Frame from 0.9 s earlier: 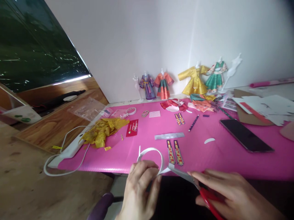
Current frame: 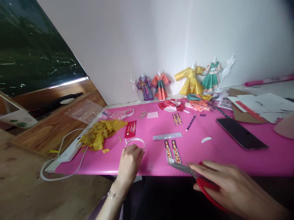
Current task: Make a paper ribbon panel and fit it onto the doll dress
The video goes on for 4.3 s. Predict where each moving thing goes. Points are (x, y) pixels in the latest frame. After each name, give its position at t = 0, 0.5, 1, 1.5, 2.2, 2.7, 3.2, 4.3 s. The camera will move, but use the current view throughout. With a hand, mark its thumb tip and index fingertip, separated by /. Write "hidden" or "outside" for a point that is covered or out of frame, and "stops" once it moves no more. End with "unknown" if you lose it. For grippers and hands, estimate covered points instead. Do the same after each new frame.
red-handled scissors: (198, 178) (195, 184) (193, 187) (193, 185) (194, 165) (211, 139) (199, 129) (199, 129)
small white tape piece: (171, 161) (168, 171) (168, 175) (168, 175) (162, 158) (161, 149) (165, 151) (175, 134)
left hand: (143, 151)/(143, 155) (159, 163)/(160, 169) (163, 173)/(162, 175) (163, 174)/(166, 177) (157, 161)/(160, 163) (155, 155)/(159, 152) (161, 157)/(164, 155) (165, 152)/(167, 143)
right hand: (199, 179)/(189, 168) (197, 187)/(184, 175) (196, 190)/(183, 179) (196, 188)/(182, 178) (194, 172)/(191, 160) (207, 139)/(213, 138) (188, 142)/(191, 145) (177, 132)/(178, 136)

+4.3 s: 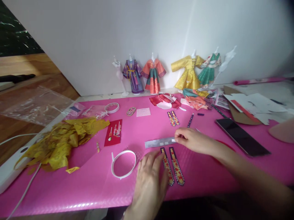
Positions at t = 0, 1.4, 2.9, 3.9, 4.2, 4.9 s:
right hand: (177, 138)/(178, 143) (174, 140)/(173, 143) (174, 140)/(174, 143) (174, 140)/(173, 142) (173, 140)/(173, 139) (172, 139)/(172, 139)

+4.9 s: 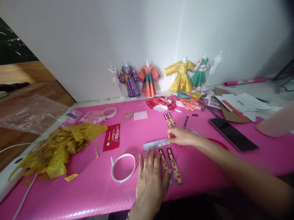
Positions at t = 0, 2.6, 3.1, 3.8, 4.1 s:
red-handled scissors: (210, 141) outside outside outside outside
white double-sided tape roll: (124, 167) (169, 207) (176, 210) (181, 211) (181, 212)
left hand: (166, 168)/(160, 153) outside outside outside outside
right hand: (170, 140)/(169, 140) outside/(207, 217) outside outside outside

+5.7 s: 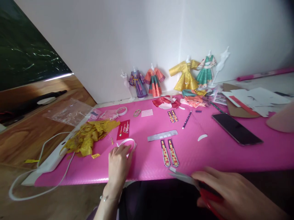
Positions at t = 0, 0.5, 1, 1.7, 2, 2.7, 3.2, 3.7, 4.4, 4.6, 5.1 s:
red-handled scissors: (201, 189) (197, 196) (197, 192) (209, 138) (208, 139) (203, 136) stops
small white tape piece: (173, 169) (169, 182) (172, 179) hidden hidden (163, 163) (164, 163) (165, 163) (161, 136) (159, 136) (158, 138)
left hand: (132, 149)/(133, 147) (165, 176)/(164, 181) (166, 177)/(167, 182) (162, 170)/(164, 169) (161, 169)/(165, 169) (160, 167)/(162, 169) (159, 165)/(161, 166) (163, 164)/(166, 165) (158, 149)/(159, 143) (158, 149)/(160, 143) (154, 149)/(157, 145)
right hand: (202, 195)/(194, 183) (200, 199)/(191, 196) (201, 194)/(192, 185) (205, 139)/(208, 138) (210, 138)/(208, 138) (169, 161)/(167, 164) (168, 160)/(169, 163) (169, 161)/(172, 165) (163, 134)/(164, 137) (161, 135)/(163, 138) (160, 136)/(162, 139)

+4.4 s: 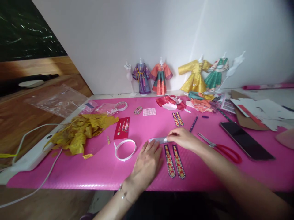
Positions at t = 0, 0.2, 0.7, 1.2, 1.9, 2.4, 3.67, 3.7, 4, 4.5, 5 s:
left hand: (161, 155)/(163, 147) (162, 155)/(164, 148) (158, 154)/(161, 150) (158, 153)/(160, 148) (158, 151)/(160, 147) stops
right hand: (168, 138)/(169, 142) (166, 139)/(167, 142) (164, 140)/(166, 143) (164, 140)/(166, 143) (161, 137)/(166, 142) (161, 138)/(165, 142) (161, 138)/(164, 139) (162, 137)/(164, 138) (161, 137)/(164, 138) (173, 133)/(174, 137) (182, 136)/(179, 135)

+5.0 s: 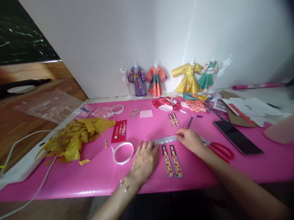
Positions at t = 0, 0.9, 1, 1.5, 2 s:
white double-sided tape roll: (123, 153) (124, 153) (127, 149) (138, 121) (136, 119)
left hand: (157, 152)/(159, 145) (126, 160)/(130, 161) (128, 156)/(131, 159) (139, 126)/(143, 125) (168, 139)/(166, 138)
right hand: (179, 136)/(176, 136) (174, 135)/(174, 137) (173, 135)/(173, 137) (173, 135)/(172, 138) (171, 133)/(165, 133)

